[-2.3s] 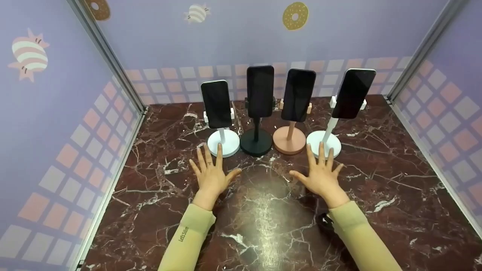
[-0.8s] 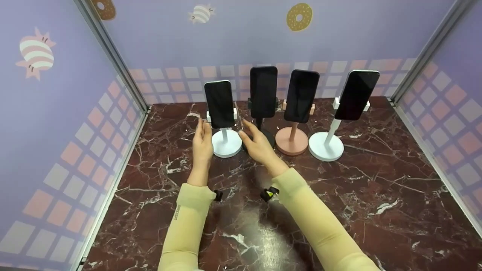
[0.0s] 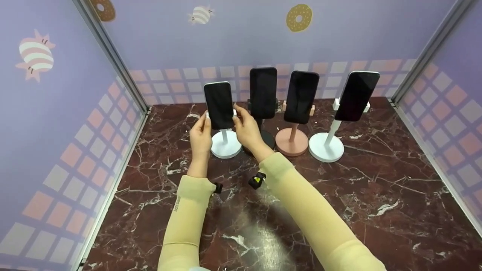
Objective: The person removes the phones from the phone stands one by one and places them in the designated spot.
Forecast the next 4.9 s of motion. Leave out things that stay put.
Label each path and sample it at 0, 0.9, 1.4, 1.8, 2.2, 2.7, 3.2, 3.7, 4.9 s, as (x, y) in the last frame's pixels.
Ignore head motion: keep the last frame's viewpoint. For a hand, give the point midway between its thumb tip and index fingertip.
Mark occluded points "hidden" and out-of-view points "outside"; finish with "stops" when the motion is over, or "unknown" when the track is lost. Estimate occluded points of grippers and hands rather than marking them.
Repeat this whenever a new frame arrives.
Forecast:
white phone stand: (224, 137) (224, 138) (225, 149) (240, 156) (262, 163) (273, 168) stops
phone with pale green edges: (220, 105) (219, 107) (221, 113) (240, 120) (265, 128) (282, 135) (284, 141) stops
left hand: (206, 112) (205, 115) (206, 122) (223, 130) (247, 136) (263, 141) (265, 146) (265, 149) (264, 151)
right hand: (231, 109) (230, 112) (233, 119) (251, 127) (276, 135) (290, 142) (292, 148) (292, 151) (267, 123)

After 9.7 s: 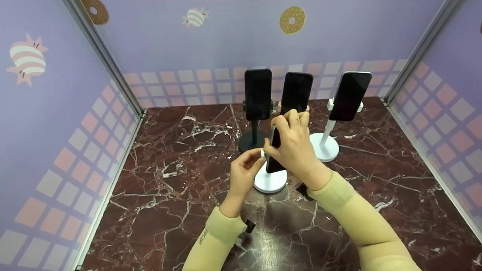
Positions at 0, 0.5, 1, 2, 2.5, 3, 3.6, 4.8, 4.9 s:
phone with pale green edges: (280, 147) (281, 148) (282, 148) (279, 152) (281, 157) (289, 162) (303, 163) (310, 168) (310, 168)
right hand: (269, 128) (271, 129) (272, 129) (269, 136) (271, 141) (280, 145) (294, 146) (302, 147) (301, 148)

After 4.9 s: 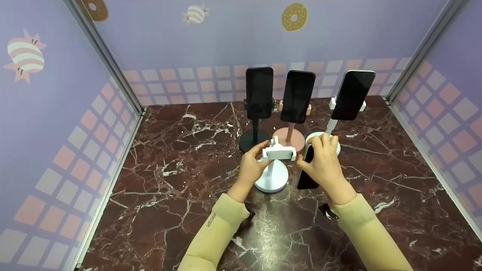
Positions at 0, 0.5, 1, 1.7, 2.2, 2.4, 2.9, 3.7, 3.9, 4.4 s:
white phone stand: (271, 167) (271, 167) (272, 167) (271, 167) (271, 167) (270, 166) (262, 165) (243, 161) (239, 158) (231, 154)
phone with pale green edges: (311, 168) (309, 177) (306, 187) (304, 187) stops
left hand: (269, 146) (269, 148) (269, 148) (269, 148) (268, 147) (266, 147) (258, 145) (237, 142) (233, 141) (225, 136)
right hand: (302, 148) (296, 158) (291, 165) (288, 167) stops

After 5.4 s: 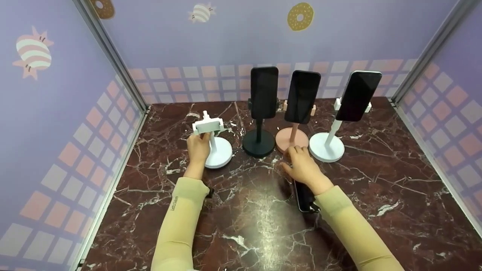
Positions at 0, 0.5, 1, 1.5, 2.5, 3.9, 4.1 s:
white phone stand: (213, 142) (205, 140) (201, 141) stops
left hand: (207, 128) (199, 127) (196, 129) (194, 128) (242, 108) (246, 99) (244, 101)
right hand: (281, 157) (278, 148) (277, 134) (278, 120) (276, 111) (275, 101) (272, 101)

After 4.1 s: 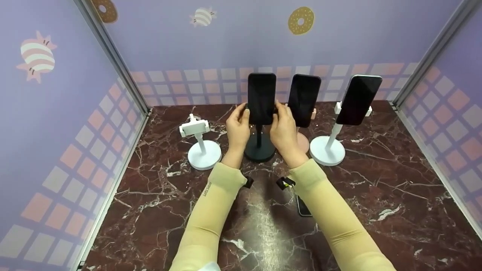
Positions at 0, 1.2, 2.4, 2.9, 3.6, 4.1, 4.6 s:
black phone stand: (259, 137) (260, 150) (271, 172) stops
black phone: (261, 99) (265, 110) (281, 135) stops
left hand: (245, 104) (248, 116) (262, 140) stops
right hand: (273, 104) (276, 115) (291, 140) (293, 143) (292, 131) (289, 119) (285, 110)

